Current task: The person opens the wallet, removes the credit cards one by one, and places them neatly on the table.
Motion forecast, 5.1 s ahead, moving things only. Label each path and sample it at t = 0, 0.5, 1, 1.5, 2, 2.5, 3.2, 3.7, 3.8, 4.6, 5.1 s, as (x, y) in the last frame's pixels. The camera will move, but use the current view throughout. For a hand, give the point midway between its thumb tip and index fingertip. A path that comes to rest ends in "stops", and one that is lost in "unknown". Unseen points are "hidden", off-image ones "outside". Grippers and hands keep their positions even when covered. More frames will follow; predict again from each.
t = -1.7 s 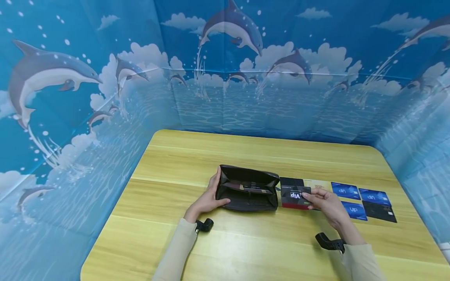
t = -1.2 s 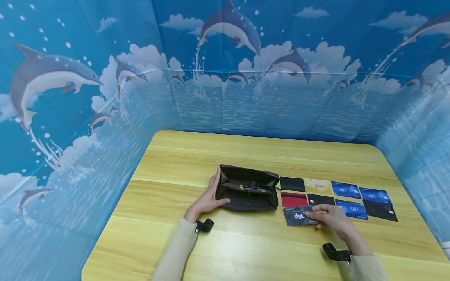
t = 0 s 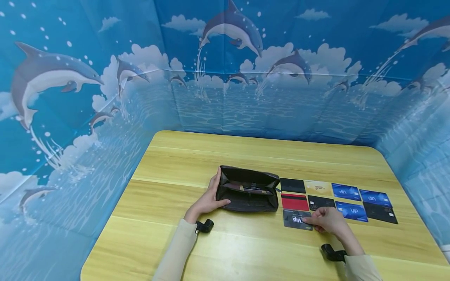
right hand: (314, 221) (315, 220) (314, 220) (300, 199) (269, 187) (256, 187) (255, 190) (257, 189) (258, 189) (257, 185) (258, 184)

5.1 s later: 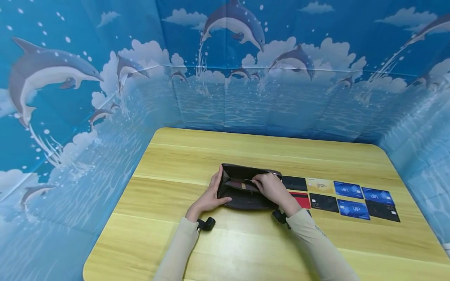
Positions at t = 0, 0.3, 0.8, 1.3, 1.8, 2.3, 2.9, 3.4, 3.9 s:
plain black card: hidden hidden hidden (253, 184) (252, 182) (252, 183) (252, 183) (265, 174) (300, 174)
right hand: (259, 182) (259, 181) (260, 183) (256, 184) (255, 181) (256, 179) (260, 183) (277, 173) (316, 181)

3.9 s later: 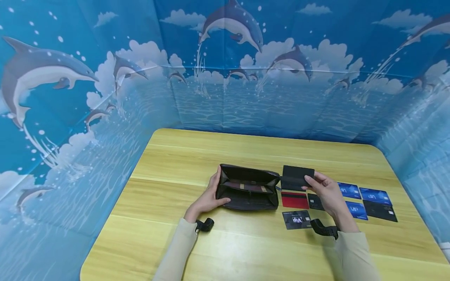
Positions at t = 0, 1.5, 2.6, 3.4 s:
plain black card: (298, 175) (328, 222) stops
right hand: (314, 181) (345, 224) (347, 219) unknown

